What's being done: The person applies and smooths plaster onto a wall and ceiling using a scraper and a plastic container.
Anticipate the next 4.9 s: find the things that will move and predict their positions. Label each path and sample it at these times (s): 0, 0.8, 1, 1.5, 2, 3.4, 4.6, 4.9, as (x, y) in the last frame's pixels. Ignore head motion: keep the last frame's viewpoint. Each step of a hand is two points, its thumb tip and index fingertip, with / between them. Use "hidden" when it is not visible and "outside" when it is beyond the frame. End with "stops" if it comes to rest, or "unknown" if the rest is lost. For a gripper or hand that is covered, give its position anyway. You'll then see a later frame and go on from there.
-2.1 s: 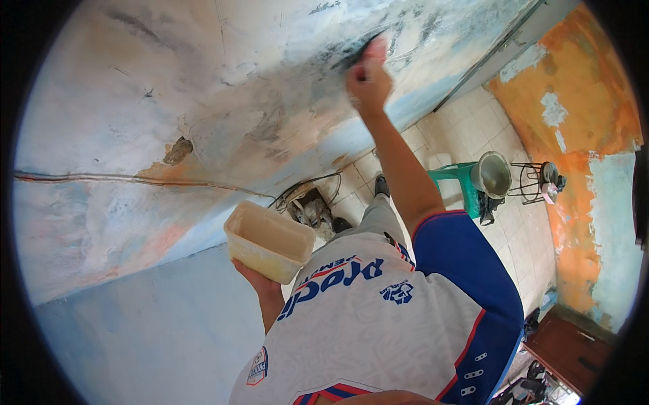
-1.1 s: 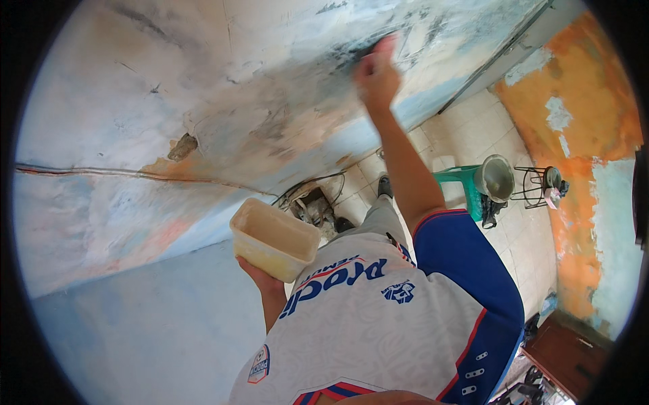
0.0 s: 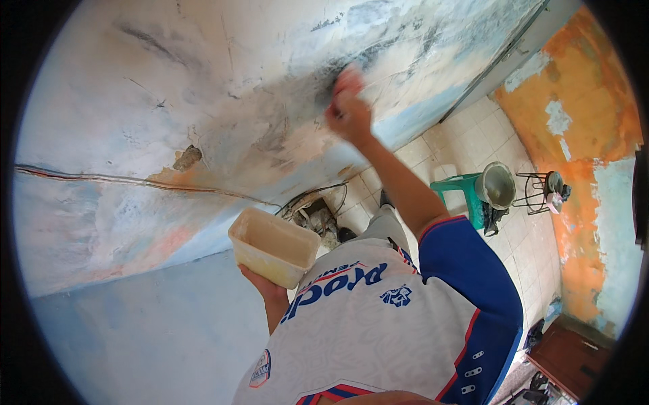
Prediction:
translucent rectangular plastic container: (274, 247) (278, 248) (279, 248) hidden hidden hidden (274, 238) (287, 240)
red plastic scraper: (348, 83) (381, 91) (368, 58) (400, 52) (415, 72) (376, 109) (426, 70) (400, 126)
right hand: (332, 107)/(340, 110) (363, 108)/(368, 116) (346, 83)/(353, 88) (370, 74)/(375, 81) (390, 85)/(394, 93) (389, 101)/(380, 107) (443, 71)/(432, 62) (405, 112)/(396, 119)

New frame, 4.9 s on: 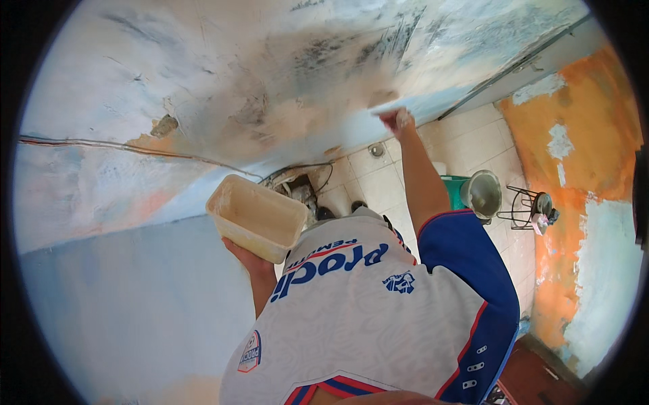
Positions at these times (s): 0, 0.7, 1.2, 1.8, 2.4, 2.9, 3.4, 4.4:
translucent rectangular plastic container: (257, 218) (297, 207) (296, 225) (299, 224) (301, 223) (294, 238) (295, 228) (287, 236)
red plastic scraper: (388, 116) (415, 90) (415, 54) (389, 120) (446, 43) (412, 78) (412, 95) (366, 131)
left hand: (223, 241)/(234, 215) (260, 232)/(270, 206) (262, 252)/(269, 223) unknown
right hand: (396, 102)/(385, 108) (424, 91)/(416, 85) (431, 39)/(413, 44) (393, 104)/(387, 109) (464, 49)/(451, 42) (421, 66)/(414, 73) (423, 92)/(412, 88) (371, 119)/(363, 125)

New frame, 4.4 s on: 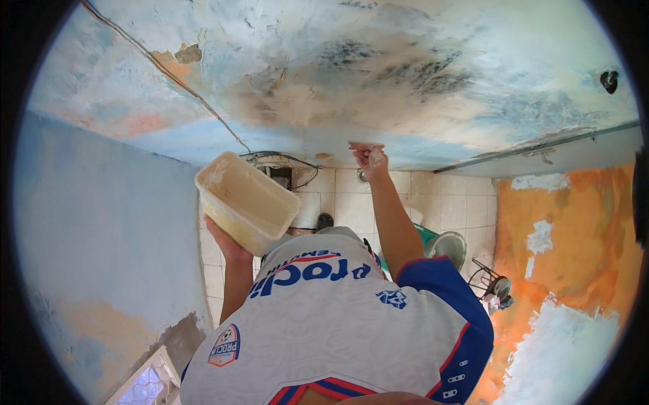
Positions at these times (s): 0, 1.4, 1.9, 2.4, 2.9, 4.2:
translucent rectangular plastic container: (246, 204) (207, 180) (201, 185) (200, 169) hidden (266, 196)
red plastic scraper: (364, 149) (411, 30) (355, 130) (398, 86) (391, 101) (369, 134)
left hand: (206, 217)/(223, 195) (170, 189)/(190, 173) (165, 190)/(184, 175) (163, 178)/(184, 161) unknown
right hand: (374, 141)/(365, 142) (428, 40)/(419, 37) (360, 124)/(353, 128) (413, 102)/(407, 97) (406, 91)/(401, 100) (378, 131)/(375, 133)

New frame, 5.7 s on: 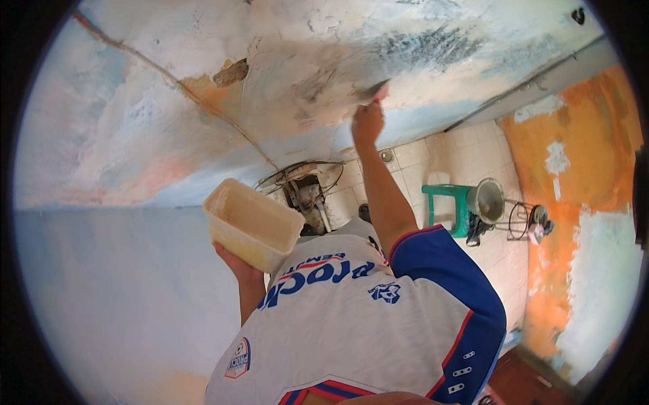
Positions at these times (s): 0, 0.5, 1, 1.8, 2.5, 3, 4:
translucent rectangular plastic container: (253, 225) (239, 222) (227, 219) (265, 193) (281, 199) (263, 206) (220, 228)
red plastic scraper: (379, 94) (396, 101) (398, 104) (388, 56) (388, 89) (382, 117) (350, 144)
right hand: (360, 111)/(364, 112) (372, 110)/(378, 113) (374, 114)/(377, 118) (412, 59)/(404, 57) (403, 82)/(395, 88) (396, 114)/(383, 116) (371, 130)/(356, 141)

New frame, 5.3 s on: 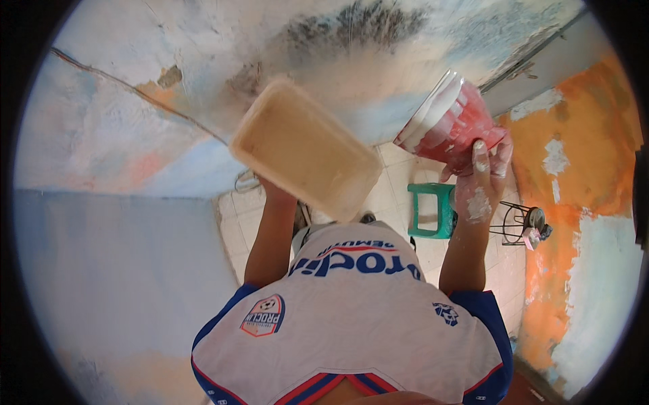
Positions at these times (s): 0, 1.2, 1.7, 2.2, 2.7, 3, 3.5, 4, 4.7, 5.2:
translucent rectangular plastic container: (305, 150) hidden hidden (402, 153) (381, 153) (380, 151) (378, 147) (376, 145) (374, 129) (385, 129)
red plastic scraper: (448, 124) (399, 161) (428, 160) (446, 169) (420, 152) (421, 167) (408, 149) (396, 119) (374, 106) (399, 98)
right hand: (480, 142)/(487, 123) (419, 184)/(405, 159) (450, 179)/(438, 160) (468, 172)/(456, 149) (440, 162)/(437, 145) (438, 182)/(439, 166) (426, 174)/(426, 146) (408, 139)/(403, 122) (390, 119)/(381, 100) (410, 114)/(407, 102)

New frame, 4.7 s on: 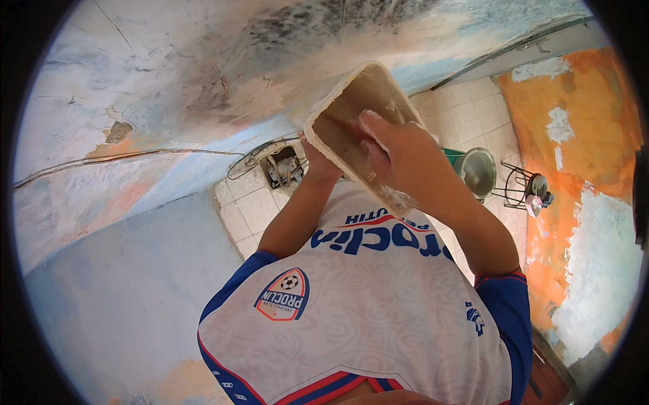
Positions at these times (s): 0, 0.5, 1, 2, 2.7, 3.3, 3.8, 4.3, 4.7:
translucent rectangular plastic container: (360, 132) (371, 135) (431, 128) (415, 126) (308, 176) (270, 210) (275, 208) (281, 206) hidden
red plastic scraper: (353, 130) (382, 118) (463, 138) (491, 82) (464, 59) (299, 57) (238, 57) (259, 48) (394, 10)
left hand: (296, 124)/(339, 99) (313, 130)/(348, 97) (380, 131)/(398, 97) (373, 147)/(389, 117) (270, 199)/(286, 169) (245, 237)/(252, 206) unknown
right hand: (372, 145)/(361, 122) (396, 138)/(393, 121) (479, 144)/(473, 127) (510, 91)/(493, 68) (470, 61)/(464, 58) (294, 83)/(301, 83) (237, 106)/(244, 100) (246, 96)/(252, 91) (353, 37)/(358, 41)

